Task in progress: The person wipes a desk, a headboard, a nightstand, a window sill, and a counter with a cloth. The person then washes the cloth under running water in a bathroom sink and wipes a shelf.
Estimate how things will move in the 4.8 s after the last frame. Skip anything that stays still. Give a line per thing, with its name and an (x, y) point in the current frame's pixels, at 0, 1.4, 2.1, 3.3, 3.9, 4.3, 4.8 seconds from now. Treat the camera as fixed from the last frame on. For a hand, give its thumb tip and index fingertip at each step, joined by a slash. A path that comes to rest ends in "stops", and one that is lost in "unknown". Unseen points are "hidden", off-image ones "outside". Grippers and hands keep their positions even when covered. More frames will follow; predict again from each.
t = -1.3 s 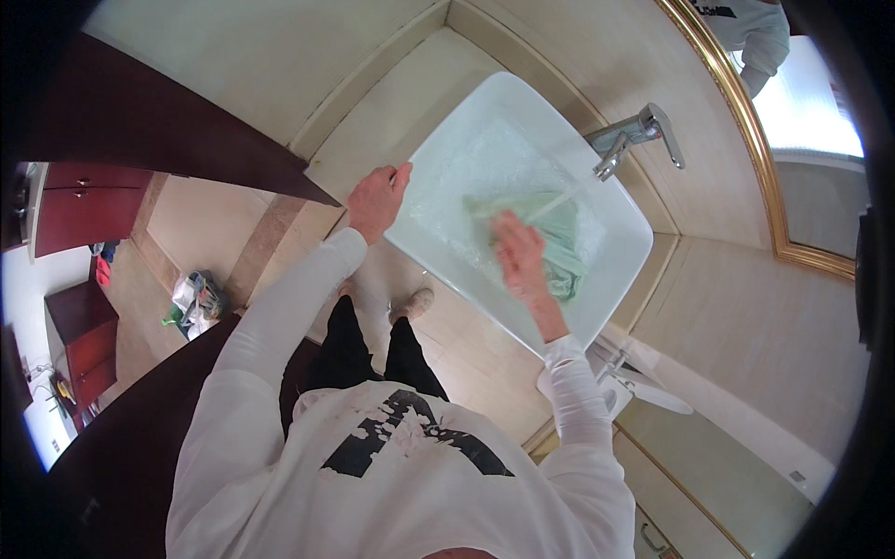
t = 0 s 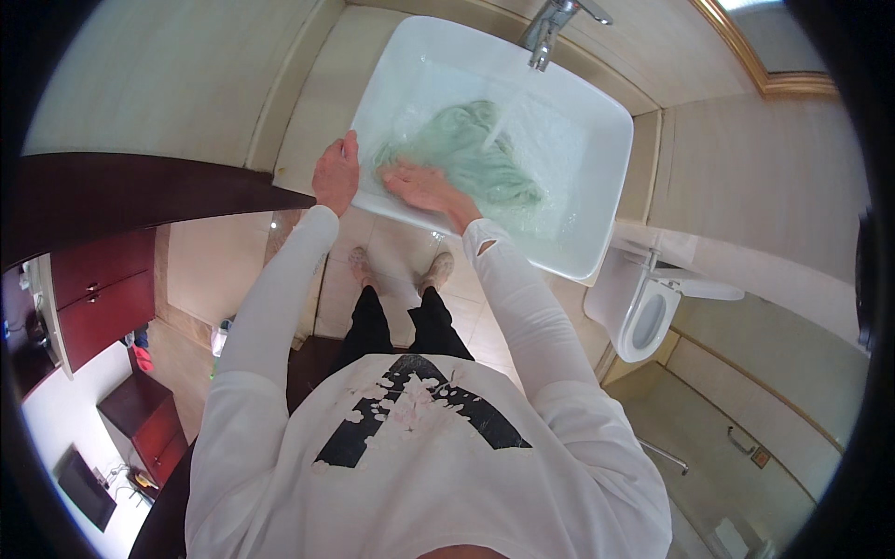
light green cloth: (464, 154) (505, 108) (484, 143) (512, 104) (495, 114) (508, 146) (476, 172)
right hand: (387, 182)/(382, 170) (435, 135)/(440, 107) (438, 197)/(425, 192) (470, 130)/(491, 111) (470, 173)/(471, 142) (478, 202)/(478, 179) (494, 165)/(491, 133)

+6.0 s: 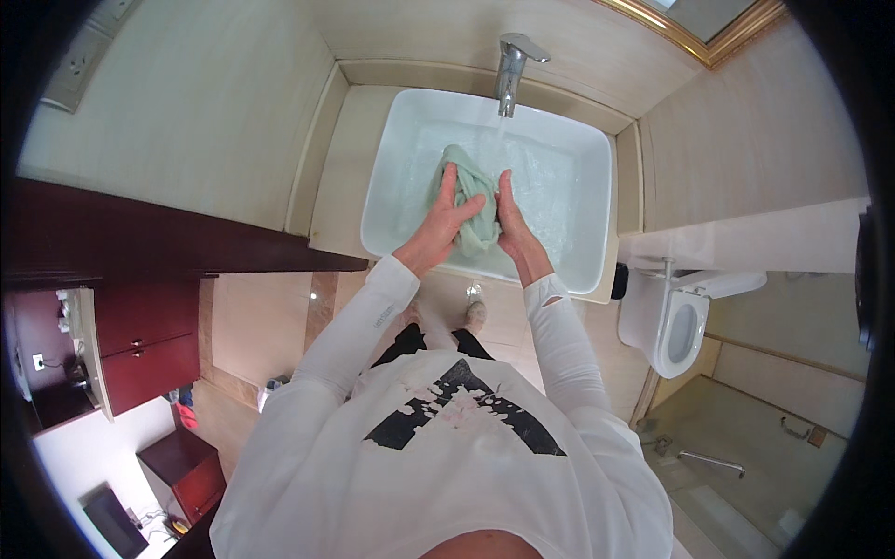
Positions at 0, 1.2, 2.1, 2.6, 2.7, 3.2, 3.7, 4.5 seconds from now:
light green cloth: (473, 200) (454, 217) (425, 211) (447, 195) (446, 191) (447, 188) (439, 181) (442, 194)
left hand: (479, 195)/(453, 165) (450, 181)/(464, 185) (447, 202)/(450, 187) (410, 177)/(407, 186) (426, 181)/(426, 181) (419, 167)/(426, 158) (422, 167)/(414, 165) (418, 166)/(412, 149)
right hand: (493, 177)/(472, 190) (458, 186)/(464, 190) (431, 180)/(439, 173) (469, 200)/(484, 191) (449, 195)/(450, 188) (475, 170)/(476, 176) (462, 204)/(473, 184) (472, 198)/(491, 175)

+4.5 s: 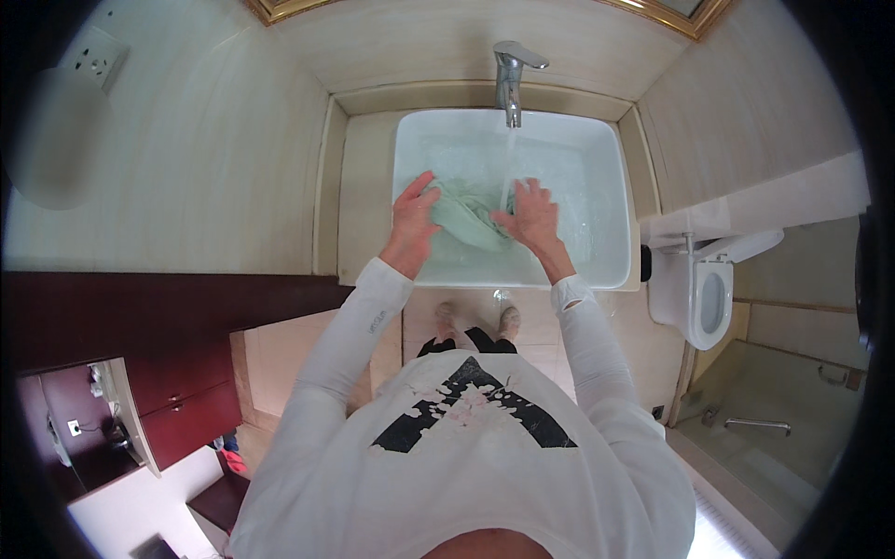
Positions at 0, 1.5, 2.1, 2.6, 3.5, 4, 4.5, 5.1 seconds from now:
light green cloth: (466, 214) (508, 176) (497, 191) (486, 180) (475, 157) (534, 83) (426, 239) (399, 279)
left hand: (439, 190)/(429, 174) (502, 179)/(484, 146) (465, 154)/(483, 163) (525, 140)/(524, 153) (497, 135)/(492, 144) (523, 61)/(499, 52) (397, 220)/(392, 210) (360, 277)/(350, 263)
right hand: (495, 213)/(510, 186) (526, 169)/(505, 185) (540, 159)/(525, 154) (470, 212)/(484, 208) (493, 216)/(492, 208) (550, 72)/(550, 71) (529, 212)/(527, 207) (517, 204)/(515, 205)

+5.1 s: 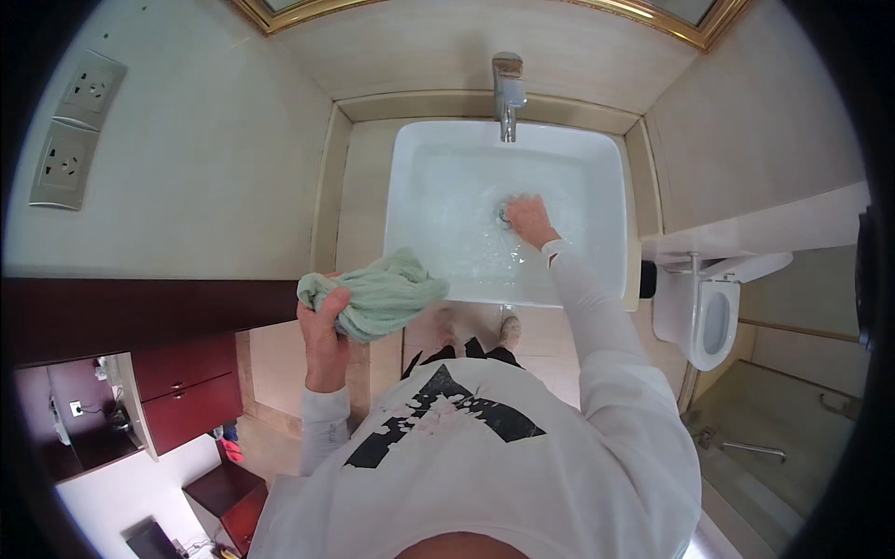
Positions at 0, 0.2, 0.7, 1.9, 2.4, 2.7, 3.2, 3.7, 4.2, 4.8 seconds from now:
light green cloth: (378, 295) (378, 293) (446, 226) (513, 204) (567, 219) (542, 205) (510, 207) (518, 206) (562, 244) (412, 414)
left hand: (339, 292)/(332, 277) (339, 290)/(332, 272) (393, 202)/(401, 163) (503, 136)/(515, 148) (579, 121)/(578, 156) (556, 151)/(544, 161) (475, 157)/(485, 177) (522, 192)/(508, 179) (542, 263)/(531, 212) (340, 506)/(320, 327)
right hand: (512, 217)/(510, 217) (509, 216)/(509, 215) (514, 189)/(450, 198) (530, 220)/(508, 208) (606, 206)/(564, 204) (563, 194)/(532, 212) (529, 208)/(520, 216) (517, 235)/(542, 208) (636, 201)/(625, 190) (479, 224)/(438, 168)

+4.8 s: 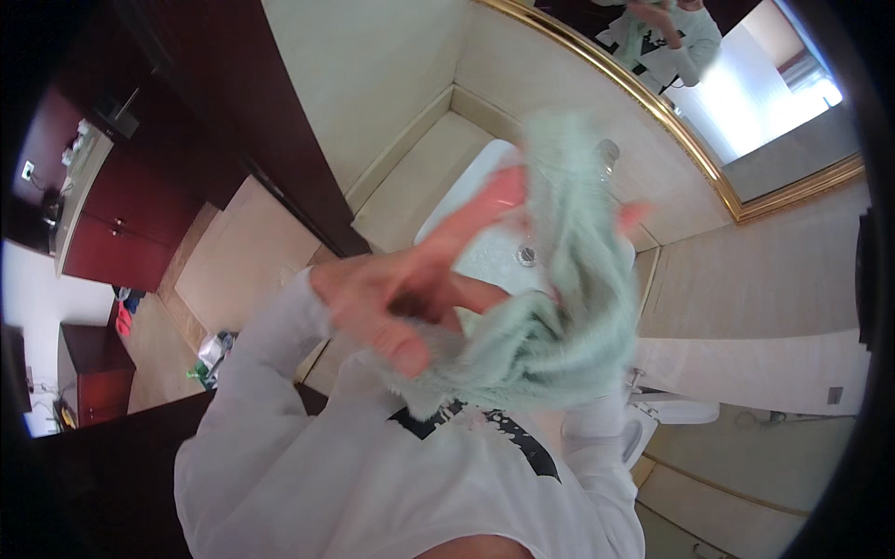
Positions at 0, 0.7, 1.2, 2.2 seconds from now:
light green cloth: (559, 300) (387, 239) (483, 69) (442, 161)
left hand: (429, 373)/(508, 205) (309, 222)/(318, 210) (463, 53)/(459, 26) (467, 180)/(476, 167)
right hand: (667, 210)/(643, 178) (508, 183)/(497, 195) (514, 54)/(519, 63) (539, 327)/(534, 328)

